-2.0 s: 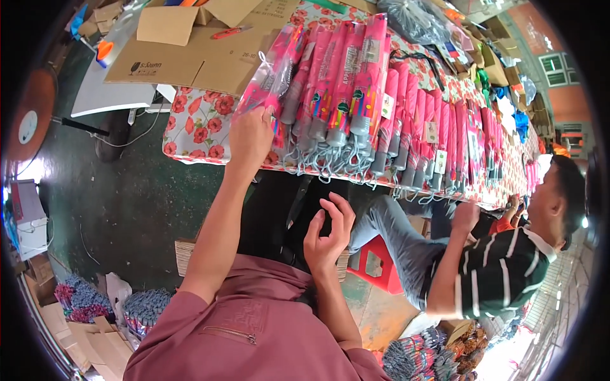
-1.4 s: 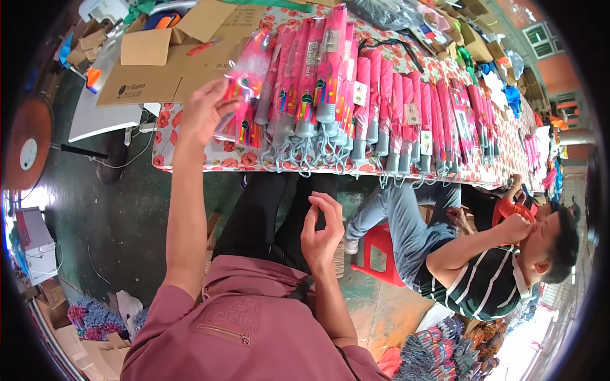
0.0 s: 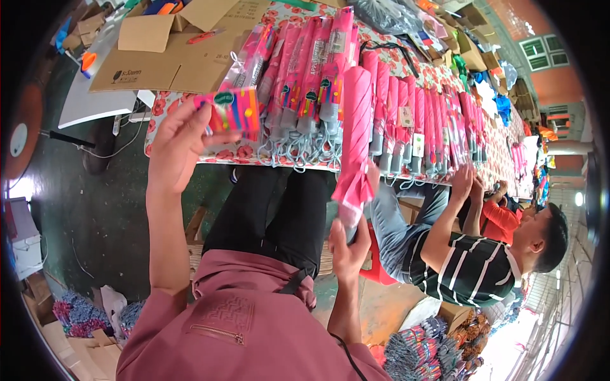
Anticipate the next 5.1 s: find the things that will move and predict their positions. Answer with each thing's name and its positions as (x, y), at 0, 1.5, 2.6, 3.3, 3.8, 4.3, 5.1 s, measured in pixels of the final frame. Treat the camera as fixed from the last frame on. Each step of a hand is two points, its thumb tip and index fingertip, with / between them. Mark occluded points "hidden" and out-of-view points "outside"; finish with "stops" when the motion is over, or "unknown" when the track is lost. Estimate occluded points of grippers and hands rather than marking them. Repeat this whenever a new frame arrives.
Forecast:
printed clear plastic umbrella sleeve: (229, 110) (226, 87) (187, 89) (161, 124) (201, 130) (219, 134) (207, 144)
pink folded umbrella with grey handle: (356, 148) (281, 177) (234, 162) (219, 197) (237, 207) stops
left hand: (204, 110)/(219, 98) (219, 118)/(222, 83) (224, 177)/(252, 150) (194, 146)/(201, 131) (225, 157)/(231, 151) (240, 163)/(248, 158) (228, 168)/(242, 159)
right hand: (337, 223)/(342, 214) (309, 262)/(318, 246) (281, 258)/(262, 253) (275, 244)/(265, 244) (275, 207)/(264, 200) (248, 227)/(257, 203) (256, 235)/(270, 204)

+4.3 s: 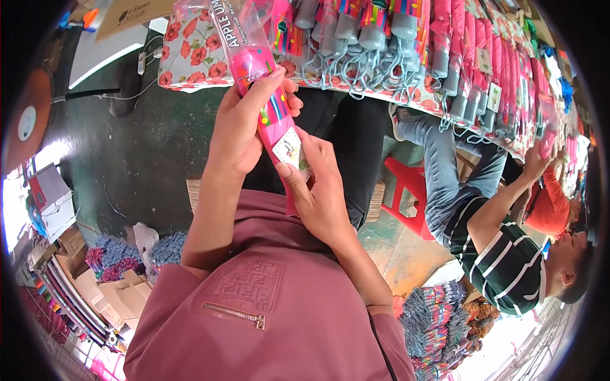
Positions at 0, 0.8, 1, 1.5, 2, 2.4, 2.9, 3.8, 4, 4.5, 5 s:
printed clear plastic umbrella sleeve: (240, 40) (224, 54) (243, 58) (247, 38) (253, 50) (231, 60) (258, 68) (245, 86) (241, 76) outside (406, 13)
pink folded umbrella with grey handle: (278, 135) (275, 138) (283, 140) (287, 136) (290, 140) (272, 118) (267, 81) (253, 96) (250, 87) (279, 11) (400, 24)
left hand: (277, 80)/(288, 75) (259, 87)/(280, 76) (275, 97)/(287, 89) (292, 89)/(303, 78) (310, 124)/(317, 103) (280, 100)/(282, 80) (302, 126)/(313, 100) (278, 105)/(285, 79) (293, 112)/(295, 88) (293, 60)/(294, 36) (377, 98)/(373, 49)
right hand: (285, 166)/(300, 134) (295, 176)/(316, 136) (297, 177)/(323, 145) (298, 171)/(307, 140) (309, 169)/(303, 155) (292, 181)/(299, 163) (293, 185)/(301, 172) (298, 201)/(303, 176) (296, 192)/(304, 165) (288, 171)/(295, 145) (371, 130)/(381, 106)

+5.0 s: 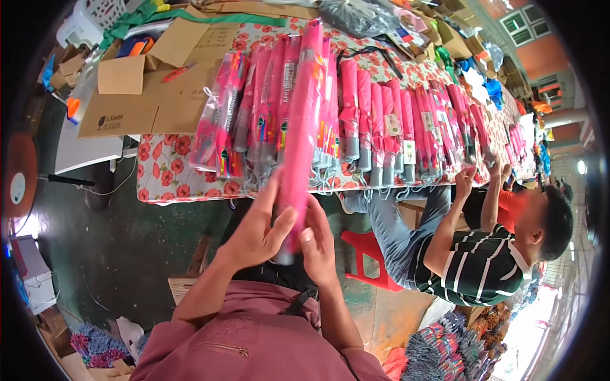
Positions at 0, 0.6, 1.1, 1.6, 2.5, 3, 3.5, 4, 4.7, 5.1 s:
printed clear plastic umbrella sleeve: (303, 133) (364, 102) (351, 103) stops
pink folded umbrella with grey handle: (301, 143) (365, 108) (352, 109) stops
printed clear plastic umbrella sleeve: (214, 112) (214, 112) (214, 112) (214, 112) (222, 99) (223, 102) (206, 109) (209, 110) (212, 123) (216, 128)
pink folded umbrella with grey handle: hidden (377, 115) (377, 115) (377, 120) (374, 165) (377, 178) (355, 174) (278, 208) (275, 207) (244, 228)
left hand: (291, 207)/(284, 170) (266, 224)/(273, 218) (250, 203)/(256, 195) (199, 162)/(197, 155) (224, 147)/(217, 148) (217, 141)/(215, 140) (186, 115)/(197, 105) (184, 114)/(195, 106) (214, 158)/(207, 138) (202, 166)/(202, 131)
right hand: (296, 227)/(303, 206) (356, 134)/(371, 122) (348, 131)/(357, 122) (382, 158)/(388, 149) (371, 195)/(362, 194) (351, 231)/(351, 229) (337, 269)/(342, 265) (323, 290)/(330, 277) (311, 285)/(317, 270) (299, 301)/(294, 292)

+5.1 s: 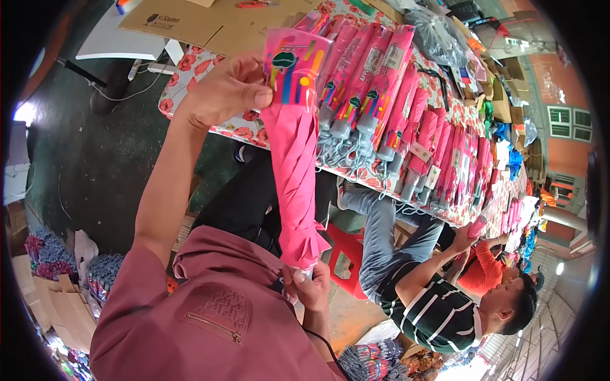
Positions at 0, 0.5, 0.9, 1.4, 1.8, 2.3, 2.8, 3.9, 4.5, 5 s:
printed clear plastic umbrella sleeve: (295, 67) (293, 48) (260, 54) (186, 62) (214, 71) (240, 91) (259, 111) (263, 128) (248, 132) (307, 122)
pink folded umbrella with grey handle: (295, 176) (282, 165) (272, 142) (239, 164) (248, 183) (253, 194) (263, 197) (263, 142) (249, 142) (306, 130)
left hand: (269, 95)/(281, 62) (266, 124)/(306, 100) (284, 158)/(302, 142) (225, 104)/(236, 92) (245, 129)/(251, 115) (260, 137)/(267, 129) (275, 156)/(286, 145) (279, 180)/(287, 159) (277, 176)/(278, 154) (299, 168)/(309, 153)
right hand: (293, 275)/(291, 264) (299, 272)/(283, 267) (284, 238)/(272, 225) (275, 242)/(275, 226) (282, 215)/(269, 216) (284, 208)/(280, 190) (259, 220)/(270, 195) (260, 238)/(264, 230) (261, 244)/(266, 227) (295, 219)/(316, 188)

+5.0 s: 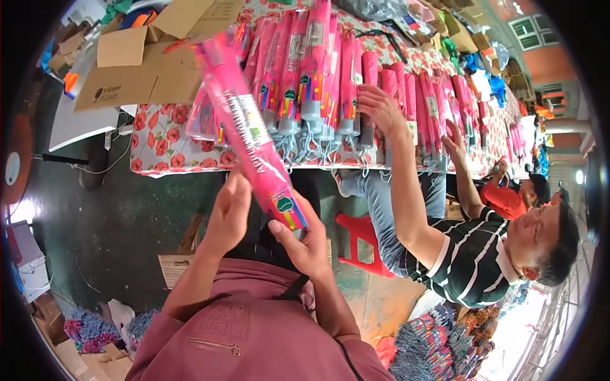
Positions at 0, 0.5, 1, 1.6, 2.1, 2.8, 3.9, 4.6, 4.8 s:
printed clear plastic umbrella sleeve: (251, 133) (369, 70) (351, 85) hidden hidden hidden (339, 92) (339, 92) hidden
pink folded umbrella with grey handle: (254, 141) (369, 77) (352, 91) hidden hidden hidden (340, 97) (340, 97) hidden
printed clear plastic umbrella sleeve: (204, 107) (204, 107) (204, 107) (204, 107) (205, 91) (208, 74) (232, 73) (230, 71) (234, 69)
pink folded umbrella with grey handle: hidden hidden hidden hidden hidden hidden hidden (403, 132) (388, 172)
left hand: (252, 180)/(260, 162) (215, 188)/(231, 184) (229, 191)/(238, 188) (192, 121)/(187, 122) (224, 118)/(208, 125) (203, 116)/(201, 110) (187, 95)/(186, 92) (201, 100)/(204, 102) (211, 99)/(217, 96)
right hand: (272, 227)/(283, 191) (356, 118)/(372, 108) (347, 123)/(359, 110) (280, 210)/(274, 203) (352, 104)/(338, 77) (293, 239)/(268, 243) (391, 183)/(394, 176) (396, 169)/(395, 173) (366, 207)/(367, 207)

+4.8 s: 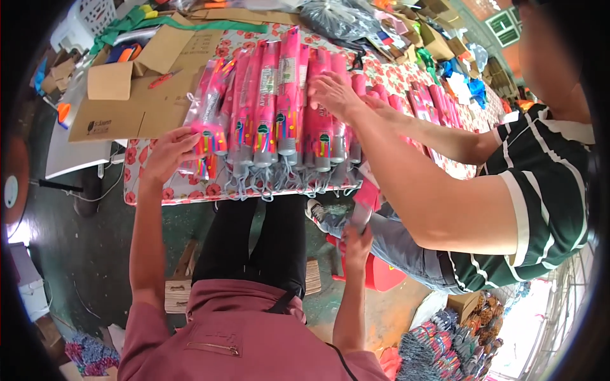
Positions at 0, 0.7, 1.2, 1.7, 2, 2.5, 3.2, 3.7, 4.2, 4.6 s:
printed clear plastic umbrella sleeve: (210, 110) (168, 138) (194, 146) (180, 132) (182, 138) (182, 149) (181, 151) (153, 165) (136, 155) (167, 192)
pink folded umbrella with grey handle: (368, 190) (326, 201) (294, 208) (255, 223) (260, 216) (255, 214) (240, 222) (210, 239) (203, 220) (198, 201)
left hand: (194, 134)/(199, 131) (150, 135)/(158, 122) (174, 143)/(186, 127) (165, 125)/(176, 116) (164, 126)/(178, 118) (163, 134)/(178, 134) (179, 169)/(182, 141) (146, 192)/(176, 152) (166, 206)/(189, 176) (212, 263)/(235, 235)
right hand: (349, 226)/(350, 226) (306, 268)/(312, 263) (298, 289)/(285, 273) (288, 300)/(292, 289) (294, 292)/(296, 275) (293, 286)/(295, 266) (270, 299)/(270, 281) (271, 305)/(264, 312) (257, 270)/(244, 272) (257, 274)/(233, 288)

